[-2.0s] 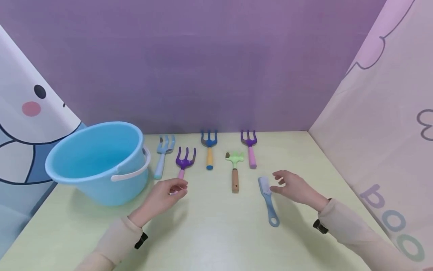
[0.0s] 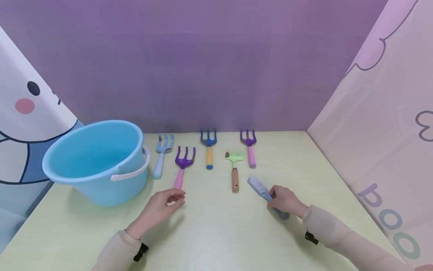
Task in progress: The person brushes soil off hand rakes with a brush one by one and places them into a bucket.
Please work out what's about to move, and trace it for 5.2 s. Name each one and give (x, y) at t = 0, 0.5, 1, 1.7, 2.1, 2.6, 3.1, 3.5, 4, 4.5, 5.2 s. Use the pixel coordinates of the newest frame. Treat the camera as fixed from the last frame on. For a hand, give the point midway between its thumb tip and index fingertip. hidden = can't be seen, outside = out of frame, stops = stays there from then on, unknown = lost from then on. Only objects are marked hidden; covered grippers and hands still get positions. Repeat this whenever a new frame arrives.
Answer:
blue scrub brush with white bristles: (267, 196) (267, 194) (267, 190) (262, 183) (262, 179) (261, 178) (261, 177) (259, 177) (260, 177) (257, 177) (256, 177)
left hand: (183, 198) (184, 200) (185, 200) (185, 201) (182, 198) (175, 174) (170, 158) (164, 158) (162, 162) (160, 160) (165, 153)
right hand: (269, 202) (268, 202) (267, 199) (262, 188) (261, 184) (260, 183) (260, 182) (259, 182) (259, 183) (256, 183) (255, 184)

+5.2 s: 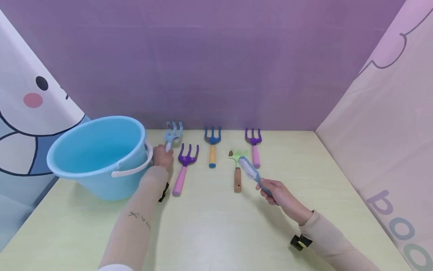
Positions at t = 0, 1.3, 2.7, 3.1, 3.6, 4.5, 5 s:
blue scrub brush with white bristles: (258, 178) (257, 178) (254, 179) (254, 179) (251, 181) (246, 182) (250, 181)
light blue hand rake: (168, 145) (194, 146) (201, 169) (200, 172) (201, 174) stops
left hand: (168, 150) (189, 150) (194, 174) (194, 178) (196, 179) stops

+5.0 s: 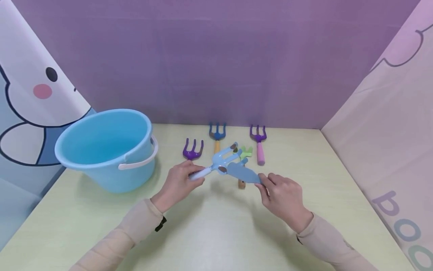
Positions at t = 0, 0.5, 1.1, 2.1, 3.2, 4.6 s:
blue scrub brush with white bristles: (254, 178) (256, 177) (251, 178) (257, 175) (243, 178) (250, 178)
right hand: (257, 180) (257, 178) (254, 179) (257, 177) (244, 182) (252, 179)

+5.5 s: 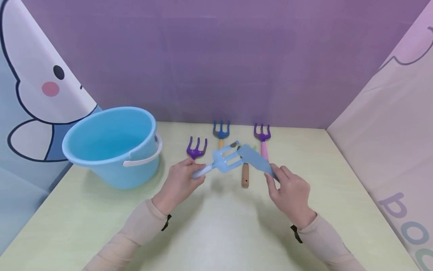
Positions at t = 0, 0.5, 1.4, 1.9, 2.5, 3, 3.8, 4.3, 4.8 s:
blue scrub brush with white bristles: (265, 166) (256, 159) (255, 160) (256, 159) (258, 158) (260, 158) (266, 151) (270, 151) (268, 157)
light blue hand rake: (210, 168) (212, 171) (215, 172) (216, 172) (215, 172) (214, 174) (208, 170) (205, 161) (203, 157)
left hand: (203, 172) (206, 174) (208, 175) (209, 177) (208, 177) (206, 177) (203, 175) (200, 167) (199, 164)
right hand: (268, 170) (257, 161) (261, 158) (261, 159) (262, 157) (262, 161) (265, 155) (268, 158) (266, 162)

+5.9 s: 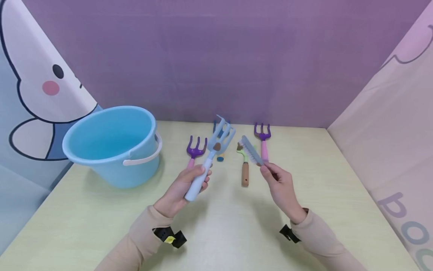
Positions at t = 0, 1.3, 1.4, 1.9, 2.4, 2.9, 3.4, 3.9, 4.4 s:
blue scrub brush with white bristles: (260, 161) (243, 161) (243, 161) (246, 163) (246, 161) (243, 158) (244, 158) (256, 161) (251, 162)
light blue hand rake: (209, 160) (216, 166) (215, 165) (213, 165) (214, 163) (219, 167) (216, 164) stops
left hand: (207, 167) (214, 171) (213, 171) (211, 170) (212, 168) (217, 172) (214, 170) (210, 167) (211, 168)
right hand: (259, 167) (240, 162) (241, 162) (243, 164) (243, 163) (240, 160) (242, 159) (253, 161) (250, 162)

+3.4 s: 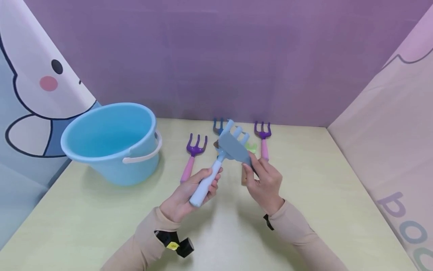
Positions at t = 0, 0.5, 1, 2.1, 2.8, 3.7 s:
blue scrub brush with white bristles: (246, 157) (258, 160) (254, 161) (246, 158) (255, 165) (272, 167)
light blue hand rake: (218, 163) (213, 161) (215, 162) (223, 170) (211, 163) (179, 141)
left hand: (216, 169) (211, 166) (212, 167) (222, 176) (210, 168) (179, 148)
right hand: (245, 159) (256, 161) (252, 162) (244, 159) (253, 167) (270, 169)

